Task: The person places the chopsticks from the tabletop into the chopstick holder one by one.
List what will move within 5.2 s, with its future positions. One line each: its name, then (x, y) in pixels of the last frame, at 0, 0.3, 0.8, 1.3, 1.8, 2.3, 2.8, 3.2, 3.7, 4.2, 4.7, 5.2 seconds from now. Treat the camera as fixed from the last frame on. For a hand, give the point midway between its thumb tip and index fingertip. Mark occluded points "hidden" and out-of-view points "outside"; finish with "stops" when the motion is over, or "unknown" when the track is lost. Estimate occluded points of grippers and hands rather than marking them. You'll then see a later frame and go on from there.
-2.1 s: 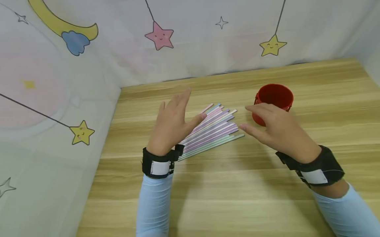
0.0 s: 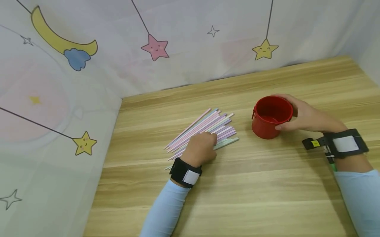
pale green chopstick: (205, 153) (205, 152) (198, 115) (231, 93) (253, 103) (256, 106) stops
pale green chopstick: (201, 154) (201, 154) (201, 154) (201, 154) (201, 154) (201, 154) (201, 154) (202, 153) (199, 153) (211, 109) (235, 97) (252, 107)
left hand: (207, 147) (206, 146) (195, 112) (222, 92) (248, 103) (232, 112) (217, 132) (208, 146) (210, 142) (206, 106) (222, 95) (241, 103)

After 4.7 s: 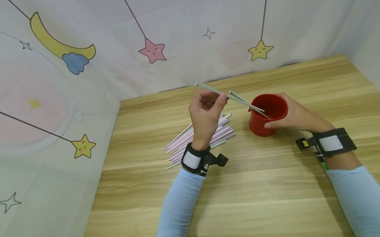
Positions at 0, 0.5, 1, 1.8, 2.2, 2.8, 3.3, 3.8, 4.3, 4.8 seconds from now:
pale green chopstick: (230, 97) (248, 106) stops
pale green chopstick: (197, 155) (197, 155) (197, 155) (197, 154) (196, 154) (207, 122) (223, 102) (242, 105) (249, 105) (249, 105)
left hand: (218, 96) (236, 104) (228, 121) (210, 145) (206, 145) (199, 113) (199, 98) (224, 100) (232, 106) (229, 114)

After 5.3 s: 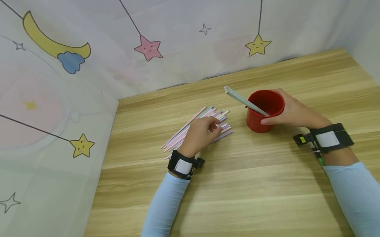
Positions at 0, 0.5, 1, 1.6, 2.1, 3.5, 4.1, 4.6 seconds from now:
purple chopstick: (201, 147) (203, 147) (214, 145) (202, 112) (209, 100) (242, 100) stops
left hand: (217, 126) (213, 141) (222, 140) (195, 106) (195, 96) (228, 110) (210, 134) (206, 136)

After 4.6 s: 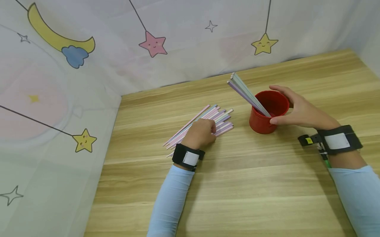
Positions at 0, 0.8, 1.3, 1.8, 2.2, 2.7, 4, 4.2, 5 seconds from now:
pink chopstick: (203, 142) (209, 126) (202, 104) (220, 96) (236, 99) (246, 102) stops
left hand: (209, 134) (210, 118) (193, 96) (205, 92) (223, 93) (236, 99) (216, 126) (213, 133) (208, 132)

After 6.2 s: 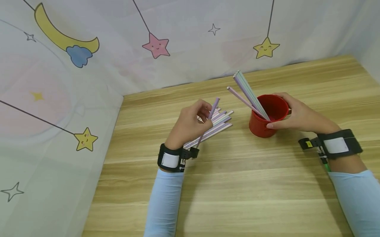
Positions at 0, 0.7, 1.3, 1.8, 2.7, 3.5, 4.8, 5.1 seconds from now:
purple chopstick: (207, 123) (218, 96) (244, 103) (248, 103) stops
pale pink chopstick: (202, 139) (202, 139) (202, 139) (202, 139) (202, 138) (199, 138) (230, 100) (243, 102)
left hand: (207, 116) (200, 90) (231, 99) (235, 113) (203, 135) (203, 130) (224, 101) (237, 104)

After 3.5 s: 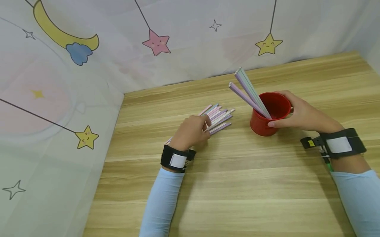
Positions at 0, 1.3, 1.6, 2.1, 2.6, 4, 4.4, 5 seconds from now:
pale pink chopstick: (200, 136) (231, 98) (244, 100) (247, 104) stops
purple chopstick: (202, 138) (202, 138) (202, 138) (202, 138) (202, 138) (211, 126) (205, 110) (214, 96)
left hand: (204, 129) (225, 99) (239, 102) (238, 110) (216, 111) (209, 123) (197, 103) (205, 94)

